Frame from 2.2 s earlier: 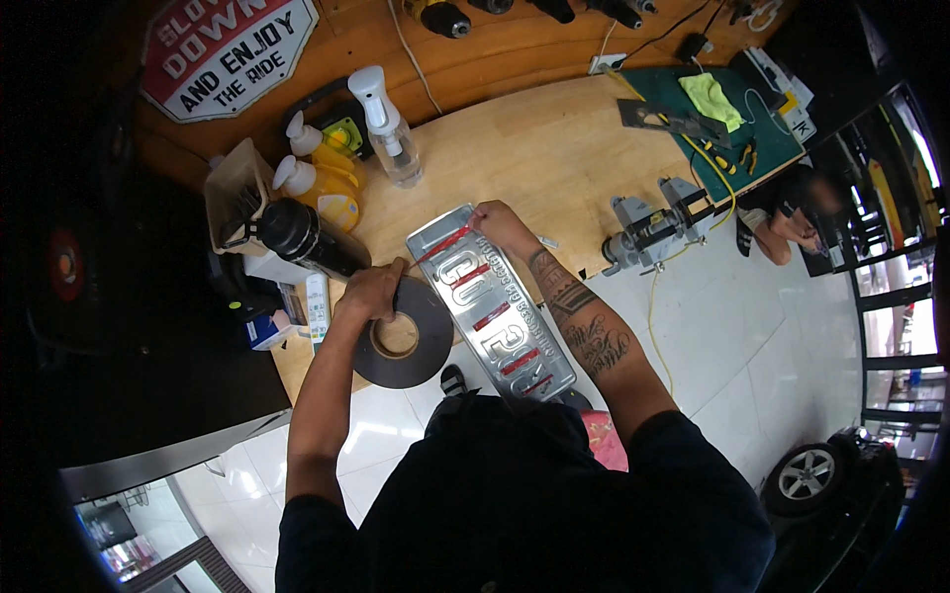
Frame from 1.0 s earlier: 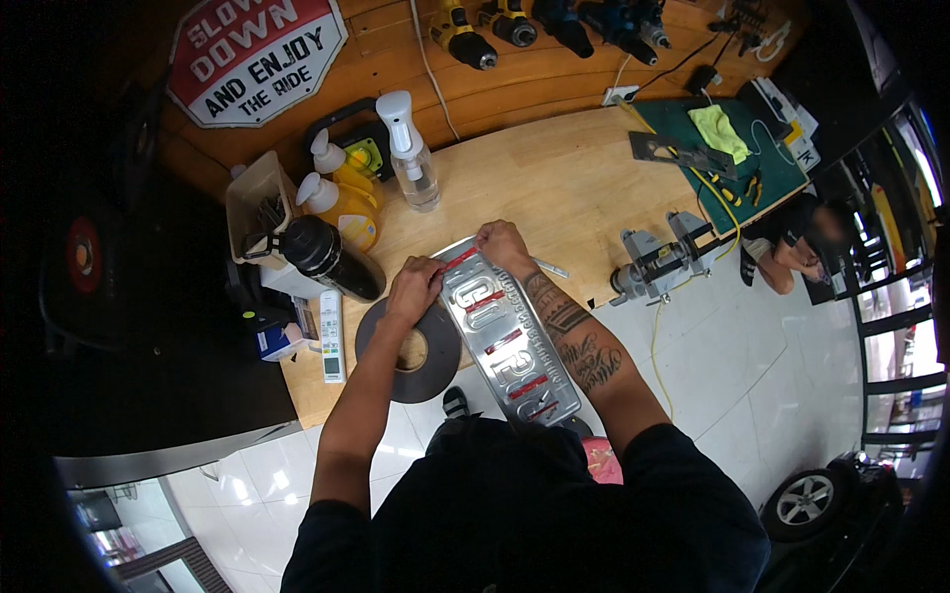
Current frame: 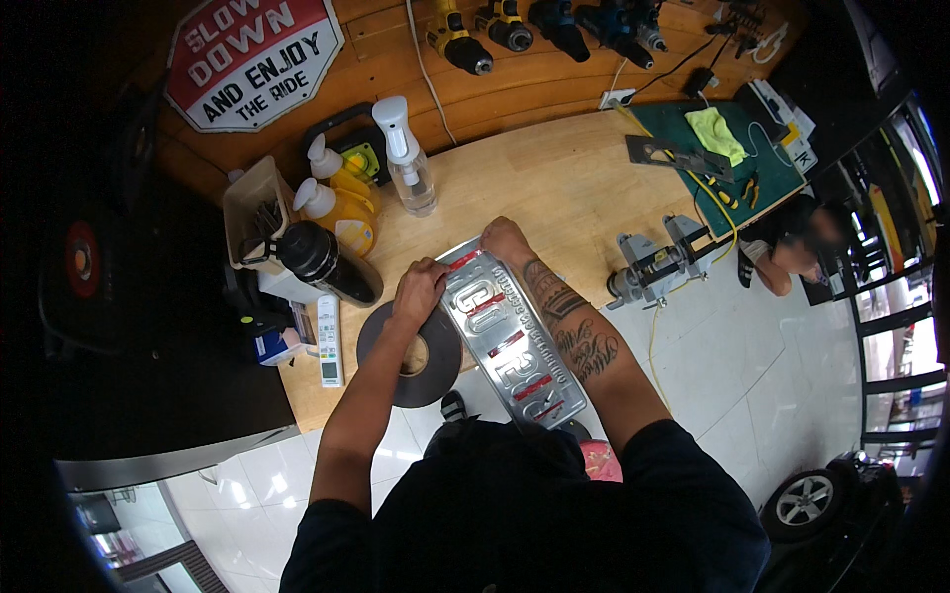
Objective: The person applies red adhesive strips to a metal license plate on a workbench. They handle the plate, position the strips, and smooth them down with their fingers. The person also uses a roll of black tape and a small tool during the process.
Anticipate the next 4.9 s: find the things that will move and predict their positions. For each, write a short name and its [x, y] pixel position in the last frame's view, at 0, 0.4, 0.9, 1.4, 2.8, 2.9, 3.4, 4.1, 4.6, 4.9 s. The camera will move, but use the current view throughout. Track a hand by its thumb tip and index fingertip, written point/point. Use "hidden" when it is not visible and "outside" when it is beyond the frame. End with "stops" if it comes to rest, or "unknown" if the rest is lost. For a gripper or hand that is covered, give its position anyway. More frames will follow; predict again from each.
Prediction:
slim metal utility knife: [546, 278] [546, 278] [546, 278] [546, 278] [546, 278] [546, 278] [523, 265] [542, 263] [474, 294] [468, 299]
left hand: [442, 281]/[446, 271] [441, 283]/[445, 274] [440, 286]/[446, 277] [441, 286]/[445, 277] [430, 288]/[423, 270] [427, 285]/[419, 267] [435, 274]/[420, 262] [432, 281]/[425, 277] [442, 262]/[438, 272] [444, 267]/[440, 275]
right hand: [480, 244]/[484, 243] [474, 250]/[485, 244] [479, 251]/[486, 242] [480, 248]/[489, 232] [444, 286]/[478, 225] [444, 285]/[477, 224] [510, 255]/[522, 234] [530, 273]/[524, 272] [490, 297]/[488, 301] [490, 300]/[492, 299]

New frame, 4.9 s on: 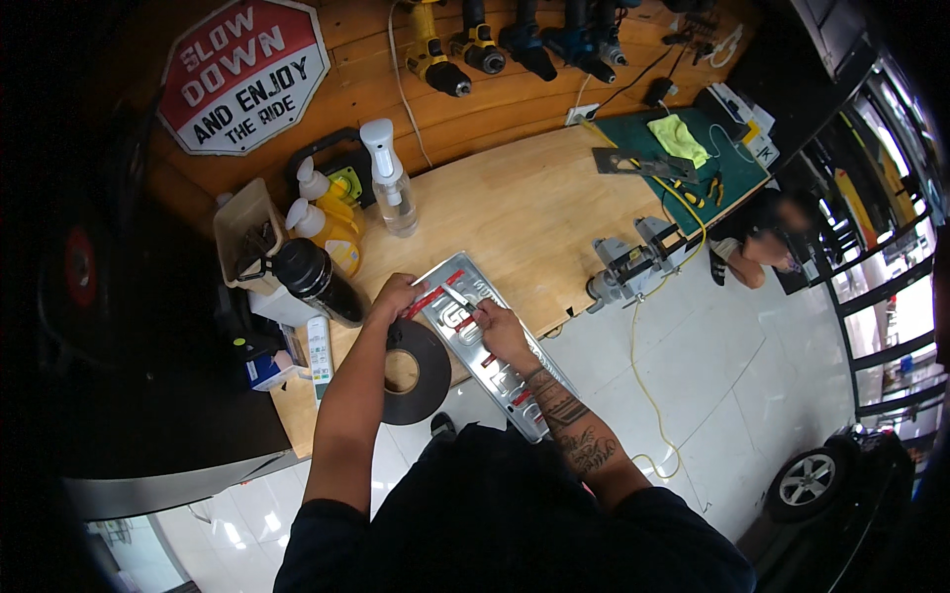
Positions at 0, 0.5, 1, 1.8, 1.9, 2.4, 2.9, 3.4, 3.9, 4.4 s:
roll of black tape with red liner: [401, 371] [401, 371] [401, 371] [401, 371] [401, 371] [399, 373] [396, 363] [428, 287] [534, 260] [514, 215]
slim metal utility knife: [463, 301] [447, 309] [440, 319] [483, 324] [491, 319] [450, 301] [432, 307] [547, 256] [636, 206] [579, 218]
left hand: [429, 284]/[425, 292] [429, 284]/[426, 290] [430, 287]/[423, 292] [417, 284]/[414, 287] [406, 272]/[403, 277] [395, 359]/[397, 300] [386, 349]/[380, 303] [400, 271]/[373, 231] [532, 219]/[516, 172] [408, 366]/[405, 361]
right hand: [476, 312]/[478, 312] [464, 321]/[466, 319] [456, 335]/[455, 326] [455, 333]/[461, 332] [453, 327]/[456, 328] [454, 306]/[449, 297] [444, 315]/[432, 299] [526, 263]/[498, 264] [560, 231]/[549, 224] [530, 223]/[534, 233]

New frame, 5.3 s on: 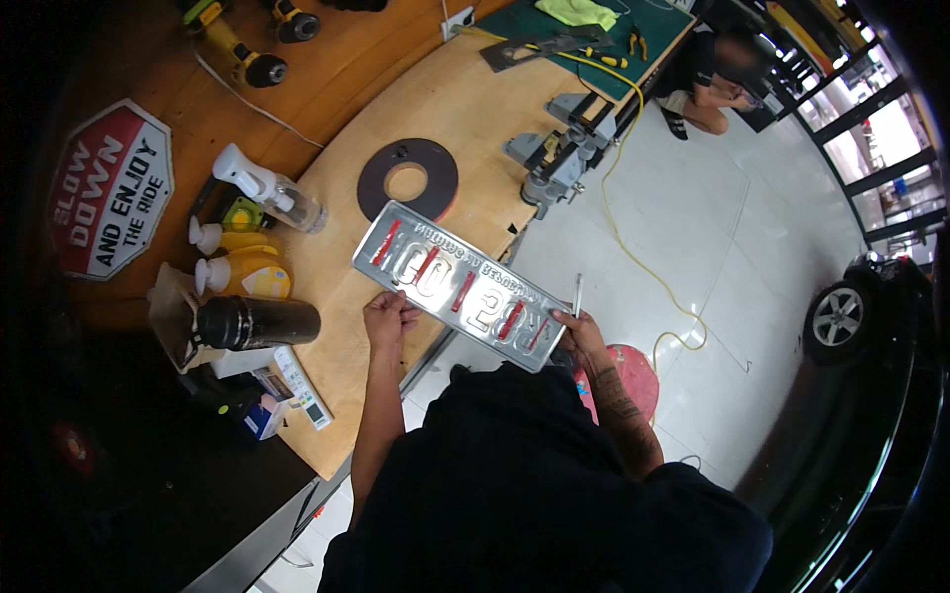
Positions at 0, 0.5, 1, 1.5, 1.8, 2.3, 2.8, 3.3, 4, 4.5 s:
silver metal license plate: [462, 286] [459, 280] [449, 295] [431, 298] [429, 290] [411, 271] [412, 269] [412, 267] [420, 291] [424, 277]
slim metal utility knife: [577, 296] [576, 282] [568, 263] [521, 242] [513, 229] [487, 211] [520, 219] [519, 224] [525, 250] [521, 261]
left hand: [402, 290]/[402, 298] [370, 270]/[374, 273] [357, 306]/[355, 297] [345, 345]/[347, 333] [361, 344]/[363, 333] [364, 329]/[385, 324] [450, 297]/[443, 301] [488, 277]/[490, 239] [477, 333]/[496, 298] [486, 271]/[489, 252]
right hand: [556, 308]/[559, 315] [550, 309]/[558, 304] [542, 291]/[546, 285] [518, 280]/[512, 251] [508, 268]/[502, 244] [489, 225]/[493, 216] [538, 233]/[532, 231] [533, 236]/[532, 246] [547, 255]/[538, 255] [543, 267]/[545, 274]

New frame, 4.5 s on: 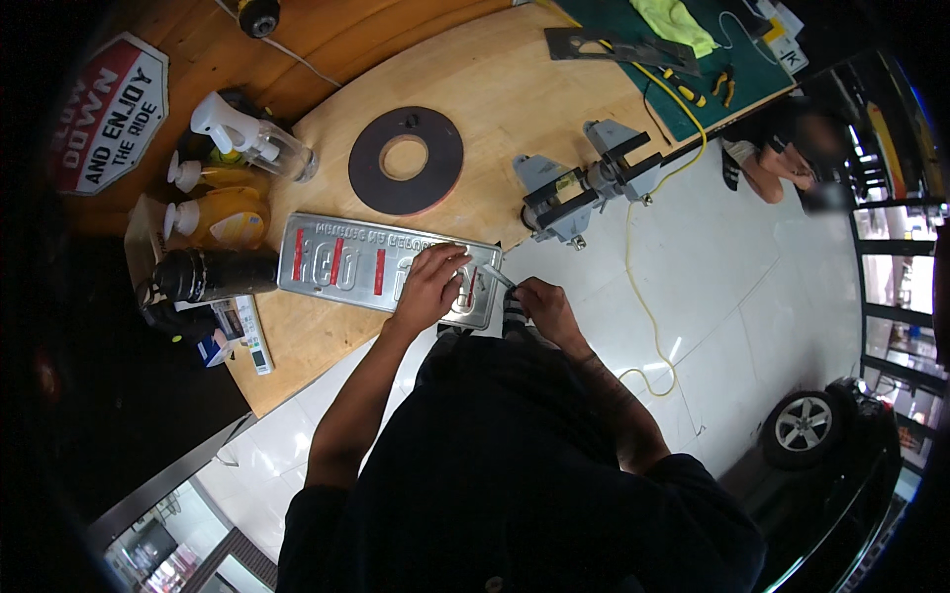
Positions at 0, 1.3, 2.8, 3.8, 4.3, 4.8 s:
slim metal utility knife: [500, 277] [499, 279] [473, 259] [460, 238] [453, 226] [489, 269]
left hand: [458, 279]/[466, 260] [458, 275]/[469, 262] [439, 261]/[443, 234] [436, 257]/[445, 236] [423, 234]/[430, 243] [424, 269]/[427, 264]
right hand: [519, 292]/[520, 298] [515, 294]/[517, 297] [487, 272]/[489, 259] [500, 365]/[507, 355] [452, 246]/[455, 231] [502, 279]/[500, 281]

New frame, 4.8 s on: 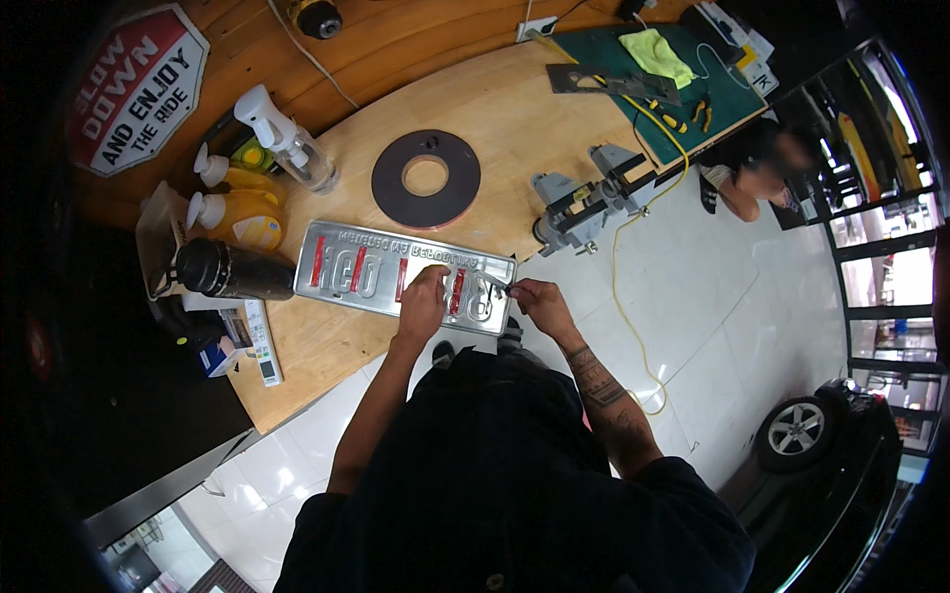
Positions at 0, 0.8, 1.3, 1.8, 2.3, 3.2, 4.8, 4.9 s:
slim metal utility knife: [500, 283] [481, 279] [480, 279] [484, 279] [499, 266] [481, 276] [507, 279] [509, 275]
left hand: [440, 282]/[444, 276] [451, 290]/[456, 270] [451, 289]/[446, 264] [454, 279]/[459, 269] [452, 276]/[451, 273] [410, 264]/[420, 261] [436, 264]/[439, 259] [438, 264]/[440, 258]

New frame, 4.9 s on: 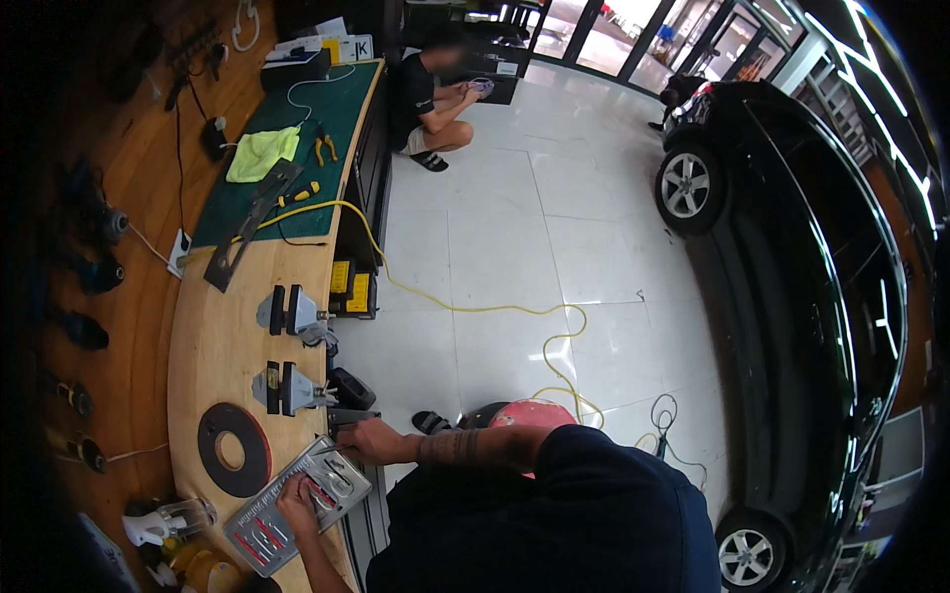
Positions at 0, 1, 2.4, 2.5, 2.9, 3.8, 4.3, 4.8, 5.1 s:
slim metal utility knife: [334, 443] [318, 452] [301, 480] [295, 480] [296, 481] [297, 484] stops
left hand: [305, 482]/[302, 477] [305, 500]/[299, 490] [285, 510]/[290, 506] [282, 513]/[290, 509] [281, 511]/[274, 498] [289, 508]/[278, 495] stops
right hand: [348, 454]/[348, 448] [335, 451]/[330, 443] [309, 470]/[306, 470] [304, 469]/[302, 468] [308, 475]/[301, 471] [307, 479]/[302, 476] [306, 480]/[302, 478] [310, 483]/[305, 481] [317, 489]/[306, 489]

